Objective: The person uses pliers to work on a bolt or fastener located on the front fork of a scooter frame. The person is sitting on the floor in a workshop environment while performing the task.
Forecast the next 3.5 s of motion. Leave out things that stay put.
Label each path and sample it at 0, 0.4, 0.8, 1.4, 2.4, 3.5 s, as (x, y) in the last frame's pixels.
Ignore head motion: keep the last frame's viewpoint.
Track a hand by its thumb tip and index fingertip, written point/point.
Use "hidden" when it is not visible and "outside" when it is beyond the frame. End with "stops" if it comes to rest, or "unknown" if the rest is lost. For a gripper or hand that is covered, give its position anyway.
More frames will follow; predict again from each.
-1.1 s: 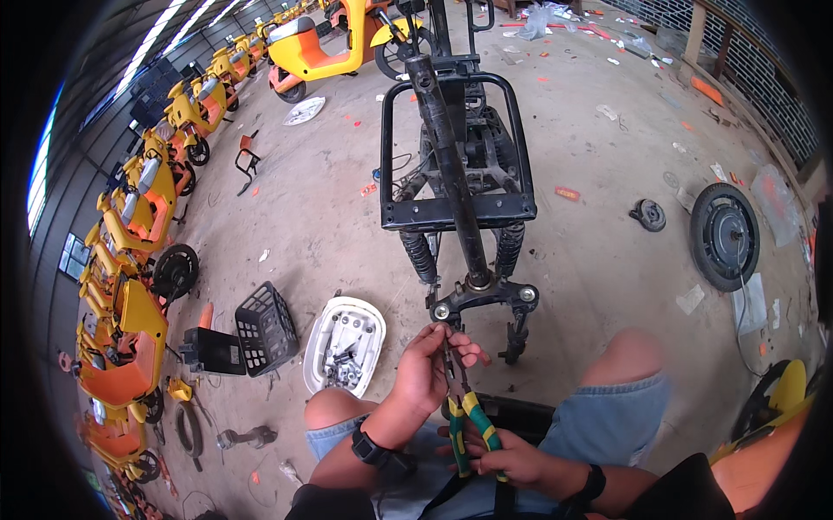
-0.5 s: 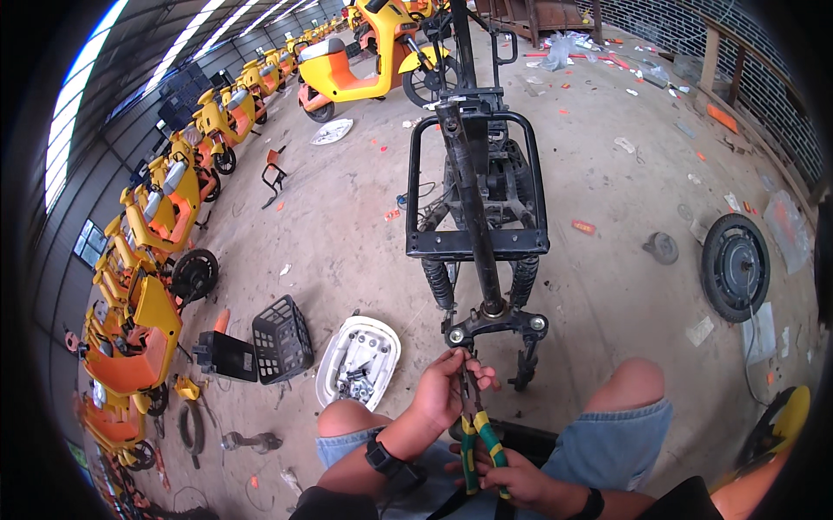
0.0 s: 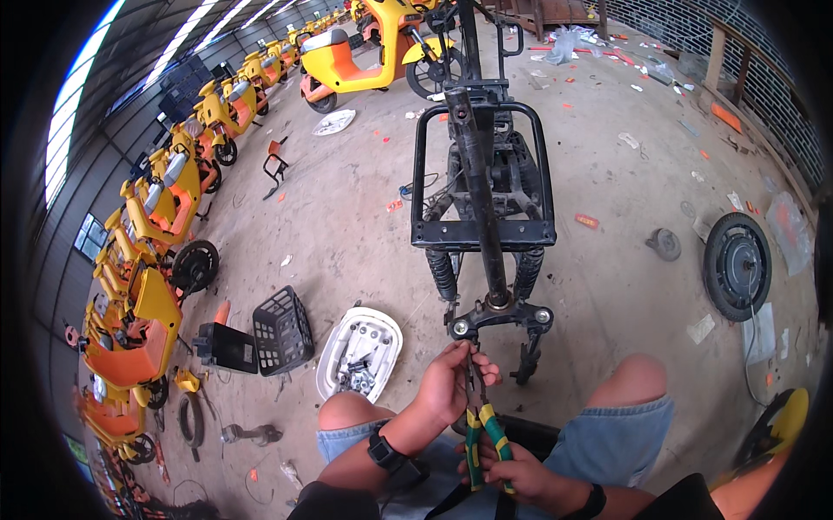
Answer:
green and yellow handled pliers: (480, 415) (482, 414) (490, 408) (488, 409) (488, 407) (504, 410)
left hand: (463, 344)/(473, 349) (464, 344)/(477, 350) (477, 349)/(491, 355) (476, 352)/(489, 358) (471, 350)/(485, 356) (490, 347)/(509, 355)
right hand: (487, 477)/(462, 446) (488, 476)/(465, 439) (493, 470)/(473, 435) (493, 471)/(473, 434) (493, 453)/(473, 435) (493, 453)/(495, 437)

